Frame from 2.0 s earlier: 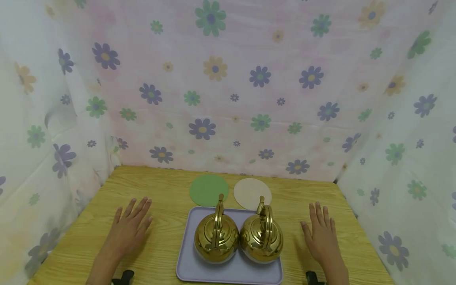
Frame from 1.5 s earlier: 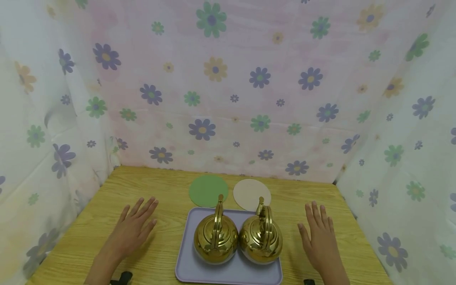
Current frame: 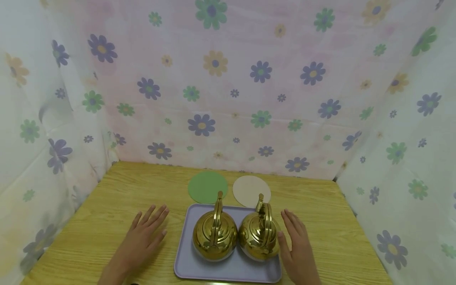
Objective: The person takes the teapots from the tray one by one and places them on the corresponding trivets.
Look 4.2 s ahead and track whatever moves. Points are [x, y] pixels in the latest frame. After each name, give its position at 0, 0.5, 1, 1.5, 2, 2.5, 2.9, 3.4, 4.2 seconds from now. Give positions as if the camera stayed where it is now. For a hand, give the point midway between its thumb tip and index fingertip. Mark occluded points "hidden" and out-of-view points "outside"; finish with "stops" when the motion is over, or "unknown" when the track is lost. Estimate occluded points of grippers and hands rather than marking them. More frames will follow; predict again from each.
left hand: [164, 220] [169, 224] [176, 226] [181, 229] stops
right hand: [275, 220] [271, 219] [268, 217] [267, 216] [263, 218] stops

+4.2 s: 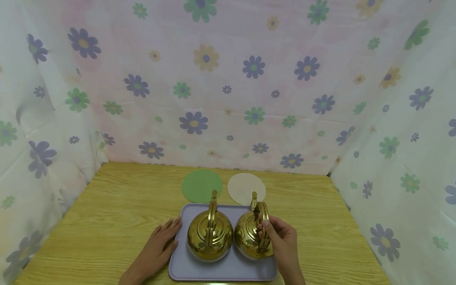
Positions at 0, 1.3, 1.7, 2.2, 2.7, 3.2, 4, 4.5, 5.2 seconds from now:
gold metal teapot: [254, 233] [252, 227] [252, 225] [253, 222] [252, 217] [251, 215] [251, 208] [250, 206] [248, 202]
right hand: [257, 219] [255, 212] [254, 210] [254, 208] [253, 204] [252, 201] [252, 195] [252, 192] [250, 189]

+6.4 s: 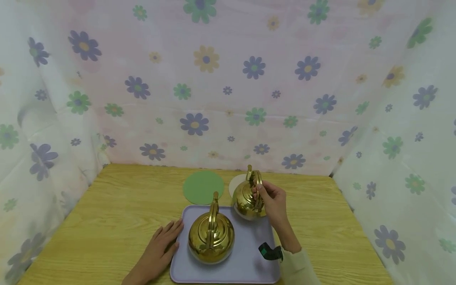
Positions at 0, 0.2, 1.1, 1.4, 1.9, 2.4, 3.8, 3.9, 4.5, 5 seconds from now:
gold metal teapot: [250, 199] [250, 197] [250, 192] [250, 190] [250, 187] stops
right hand: [251, 183] [251, 182] [250, 178] [250, 174] [250, 172] [250, 169] [248, 168] [249, 168] [253, 166] [266, 170]

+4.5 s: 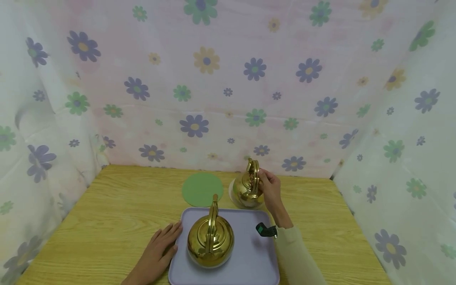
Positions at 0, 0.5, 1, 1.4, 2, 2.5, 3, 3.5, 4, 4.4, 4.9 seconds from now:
gold metal teapot: [211, 238] [211, 238] [211, 238] [211, 238] [211, 238] [211, 238] [210, 239] [209, 239] [209, 237] [210, 232] [211, 227]
right hand: [253, 169] [266, 173] [261, 182] [246, 196] [226, 213] [216, 217] [203, 220] [201, 220] [201, 221] [204, 218] [206, 213]

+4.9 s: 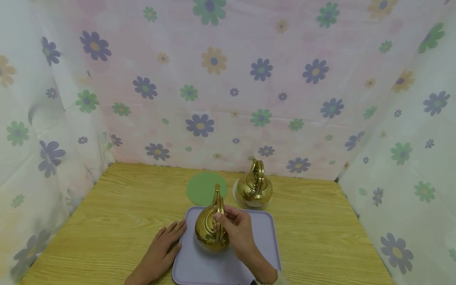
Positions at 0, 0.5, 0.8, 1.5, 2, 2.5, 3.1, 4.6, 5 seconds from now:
gold metal teapot: [214, 226] [216, 219] [218, 216] [214, 212] [214, 209] [213, 206] [211, 203] [208, 195] [207, 192]
right hand: [211, 212] [214, 206] [215, 202] [211, 196] [210, 192] [209, 188] [208, 183] [203, 172] [201, 169]

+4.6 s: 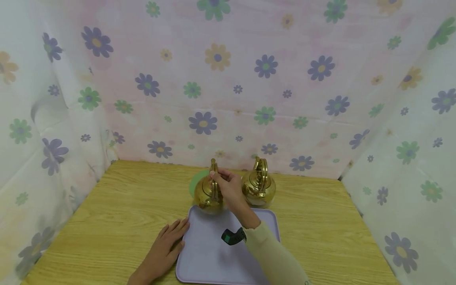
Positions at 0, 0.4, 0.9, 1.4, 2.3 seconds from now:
gold metal teapot: [211, 193] [210, 191] [209, 186] [210, 184] [209, 183]
right hand: [206, 170] [205, 168] [203, 164] stops

